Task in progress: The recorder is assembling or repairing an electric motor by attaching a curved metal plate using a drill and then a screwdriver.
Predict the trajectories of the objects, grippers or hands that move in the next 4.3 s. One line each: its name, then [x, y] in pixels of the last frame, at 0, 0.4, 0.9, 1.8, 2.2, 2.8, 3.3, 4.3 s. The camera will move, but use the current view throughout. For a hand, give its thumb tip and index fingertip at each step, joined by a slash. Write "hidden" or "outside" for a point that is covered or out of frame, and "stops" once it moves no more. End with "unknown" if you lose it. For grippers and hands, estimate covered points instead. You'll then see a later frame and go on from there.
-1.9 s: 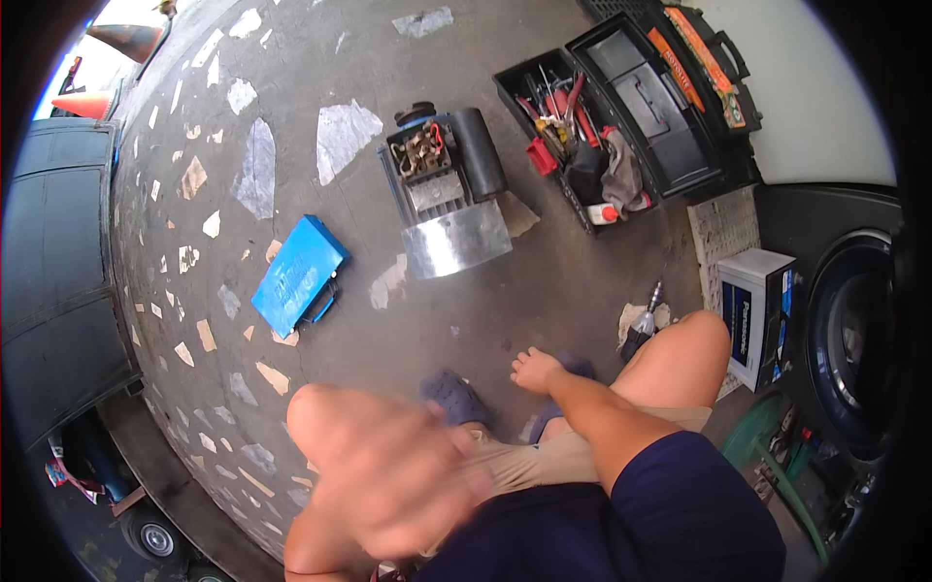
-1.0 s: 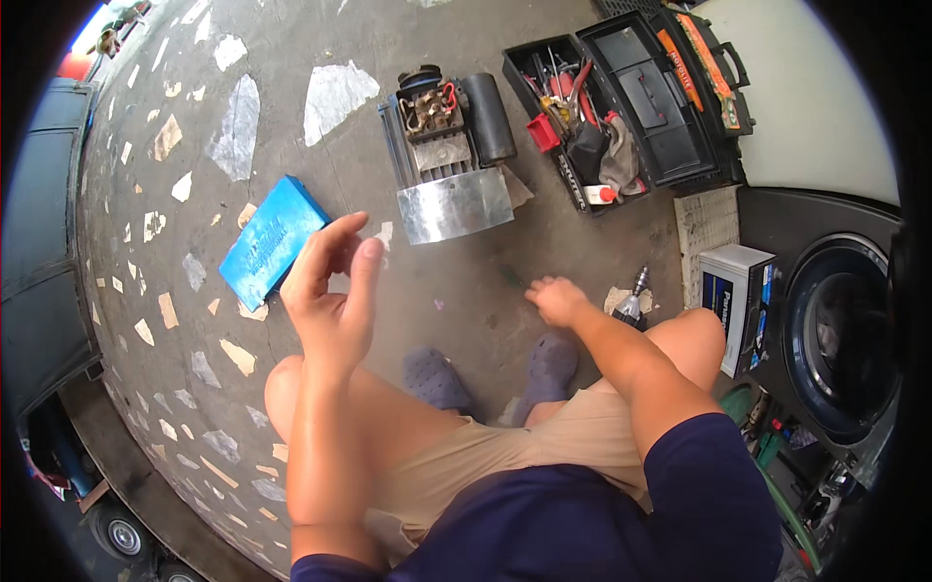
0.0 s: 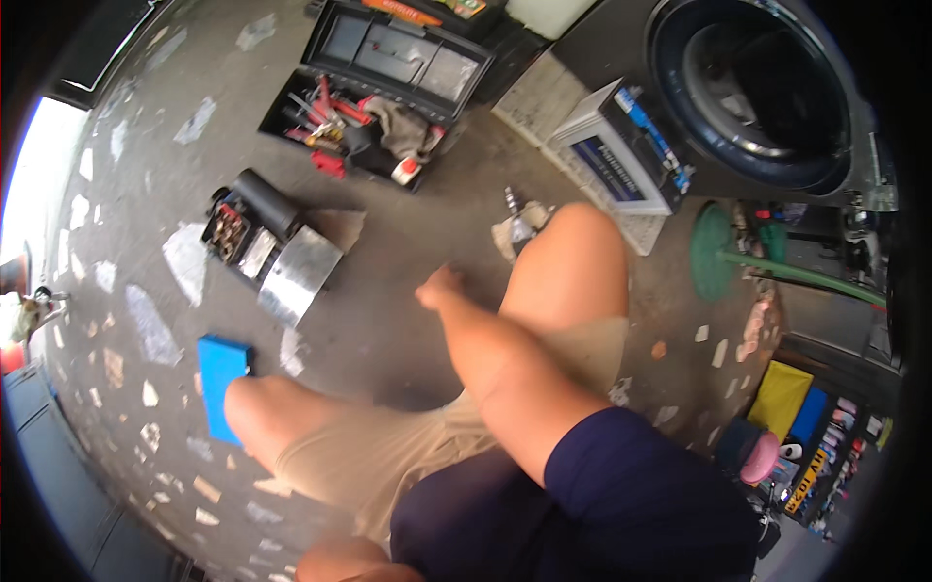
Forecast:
gray work gloves with red cuffs: [400, 128] [400, 128] [400, 128] [400, 128] [400, 128] [400, 128] [400, 128] [392, 111]
left hand: outside [277, 330]/[276, 323] [309, 321]/[312, 315] [321, 318]/[341, 307] [380, 283]/[381, 283] [205, 406]/[200, 410] [250, 452]/[251, 483] [270, 394]/[244, 380]
right hand: [424, 290]/[437, 276] [448, 278]/[451, 261] [364, 243]/[360, 255] [374, 234]/[376, 237] [355, 168]/[358, 169] [404, 152]/[402, 155] [391, 164]/[384, 128] [372, 110]/[367, 93]

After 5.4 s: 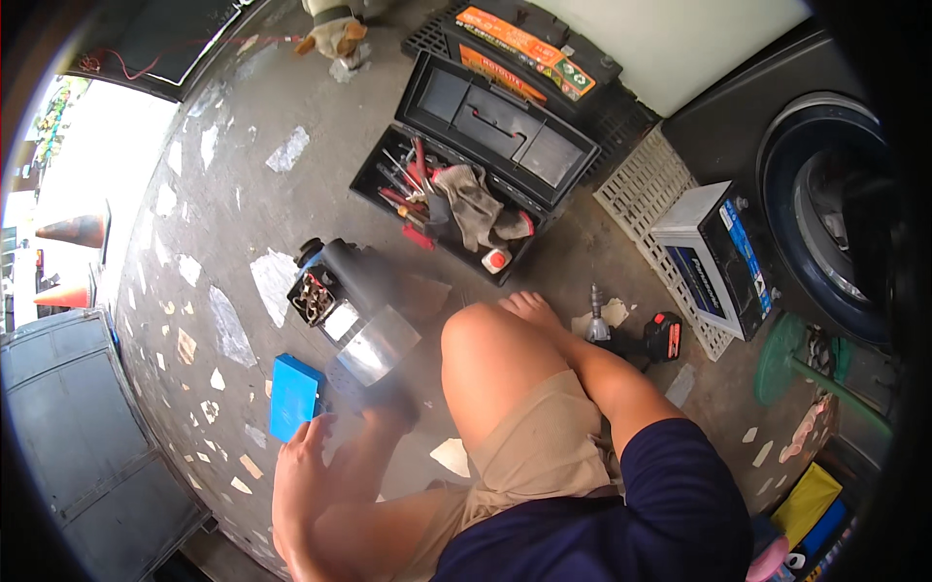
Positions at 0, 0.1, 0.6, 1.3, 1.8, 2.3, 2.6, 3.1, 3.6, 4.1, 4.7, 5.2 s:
black and red cordless drill: [629, 342] [629, 342] [629, 342] [629, 342] [629, 342] [629, 342] [629, 342] [606, 322] [741, 514] hidden hidden hidden
green-handled screwdriver: hidden hidden [459, 304] [431, 307] [394, 311] [339, 485] hidden hidden hidden hidden hidden hidden
left hand: [353, 445]/[335, 417] [363, 443]/[341, 415] [387, 462]/[364, 429] [421, 429]/[401, 386] [422, 356]/[433, 355] [318, 482]/[308, 488] [491, 449]/[451, 445] [589, 344]/[590, 319] [686, 522]/[681, 492] unknown
right hand: [509, 322]/[509, 312] [514, 317]/[516, 307] [465, 314]/[472, 306] [539, 296]/[543, 296] [427, 328]/[425, 319] outside outside outside [783, 561]/[789, 551] unknown

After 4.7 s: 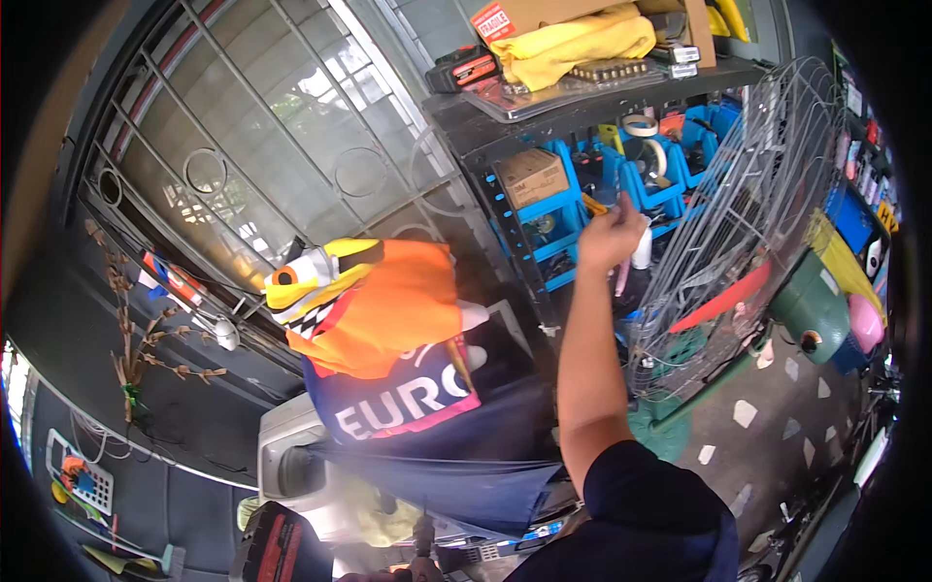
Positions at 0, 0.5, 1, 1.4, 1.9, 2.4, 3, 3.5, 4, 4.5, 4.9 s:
black and red cordless drill: [291, 553] [250, 531] [271, 206] [335, 50] [323, 152] [518, 15] hidden hidden hidden hidden hidden
green-handled screwdriver: hidden hidden hidden hidden [207, 109] [359, 92] [568, 19] [446, 82] [357, 487] outside outside
black handheld power tool: hidden hidden hidden hidden hidden [374, 50] [579, 5] [552, 26] stops
flat cardboard box with fragile sticker: [550, 13] [550, 13] [550, 13] [550, 13] [550, 13] outside outside outside outside stops
left hand: [347, 534]/[336, 516] [278, 528]/[276, 500] [175, 201]/[233, 141] [256, 148]/[245, 151] [272, 100]/[325, 87] [383, 97]/[361, 79] [553, 28]/[542, 13] [424, 86]/[413, 62] [391, 487]/[403, 498] outside outside
right hand: [619, 207]/[624, 193] [587, 263]/[595, 252] [426, 154]/[338, 91] outside [372, 7]/outside outside unknown

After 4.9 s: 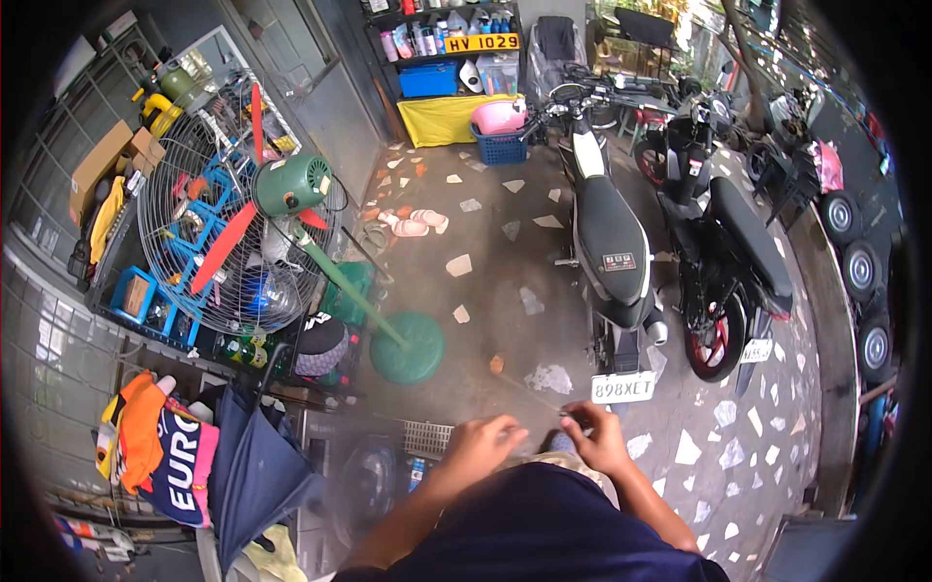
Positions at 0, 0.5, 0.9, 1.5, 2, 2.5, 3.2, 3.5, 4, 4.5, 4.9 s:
green-handled screwdriver: [536, 399] [601, 365] [613, 403] [626, 456] [634, 495] [594, 524] [499, 554] [471, 560] hidden hidden hidden
gray work gloves with red cuffs: hidden hidden hidden hidden [484, 567] [484, 567] [471, 574] outside stops
left hand: [528, 432]/[519, 423] [741, 495]/[750, 486] [720, 413]/[726, 441] [617, 428]/[629, 435] [634, 492]/[634, 479] [578, 526]/[581, 524] [493, 557]/[495, 563] [477, 550]/[478, 555] [480, 553]/[490, 554] [488, 564]/[492, 565] [496, 572]/[506, 577]
right hand: [565, 420]/[567, 413] [616, 380]/[620, 373] [615, 363]/[621, 362] [627, 452]/[631, 447] [560, 564]/[559, 567] [492, 546]/[488, 545] [464, 548]/[474, 554] [467, 560]/[470, 563] [476, 563]/[475, 562] [490, 568]/[469, 572] [491, 564]/[479, 571]

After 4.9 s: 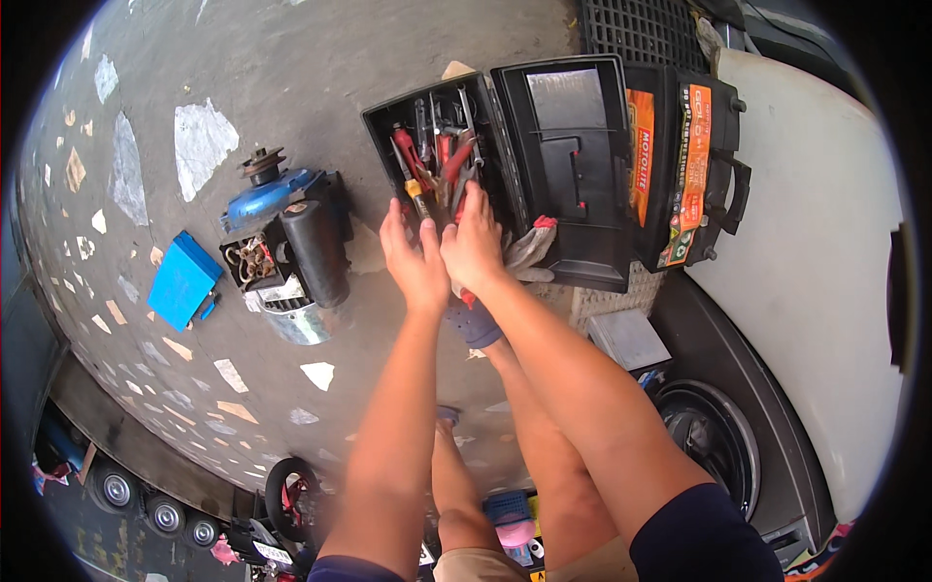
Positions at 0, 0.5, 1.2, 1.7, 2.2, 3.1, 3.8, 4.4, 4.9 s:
blue and orange pliers: hidden hidden hidden hidden [506, 227] [630, 477] [468, 529] [198, 419] [89, 420]
left hand: [431, 222]/[392, 198] [440, 216]/[396, 201] [446, 228]/[403, 193] [462, 227]/[429, 202] [458, 247]/[425, 223] outside unknown
right hand: [452, 226]/[475, 179] [468, 213]/[485, 181] [472, 190]/[489, 169] [474, 218]/[501, 173] [502, 212]/[515, 182] [620, 481]/[617, 470] [445, 533]/[479, 524] [210, 439]/[229, 423] [90, 434]/[84, 414]

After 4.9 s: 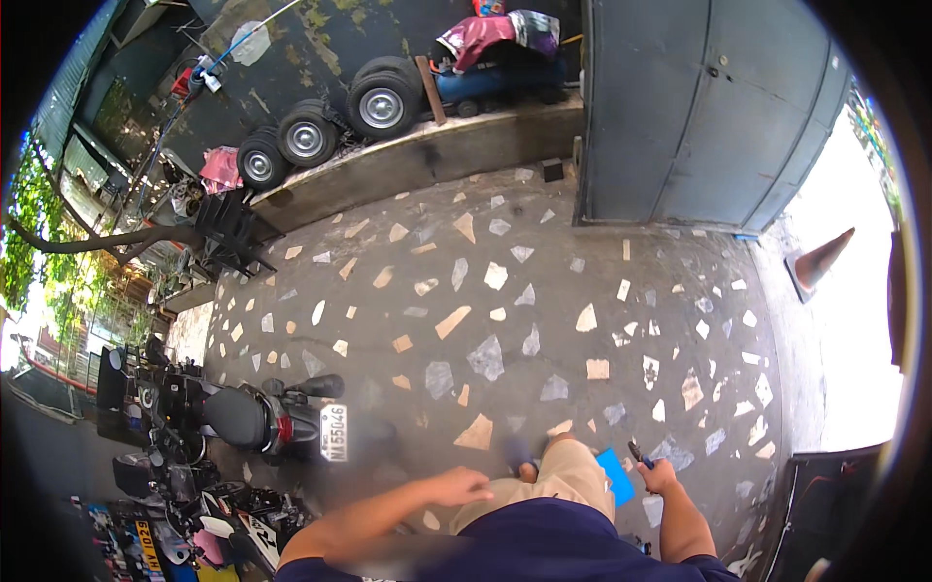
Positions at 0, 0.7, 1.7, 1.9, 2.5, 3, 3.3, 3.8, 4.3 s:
blue and orange pliers: [641, 457] [626, 339] [537, 224] [528, 191] [536, 208] [539, 233] [563, 219] [590, 231] [563, 213]
left hand: [491, 492]/[478, 488] [438, 397]/[439, 407] [377, 264]/[382, 270] [383, 234]/[387, 240] [371, 211]/[372, 220] [392, 206]/[388, 214] [412, 201]/[408, 209] [442, 202]/[440, 210] [431, 223]/[431, 231]
right hand: [641, 464]/[650, 471] [622, 344]/[630, 355] [532, 226]/[549, 232] [516, 192]/[531, 199] [529, 207]/[540, 222] [534, 233]/[537, 249] [556, 222]/[557, 234] [582, 230]/[594, 248] [555, 213]/[570, 227]

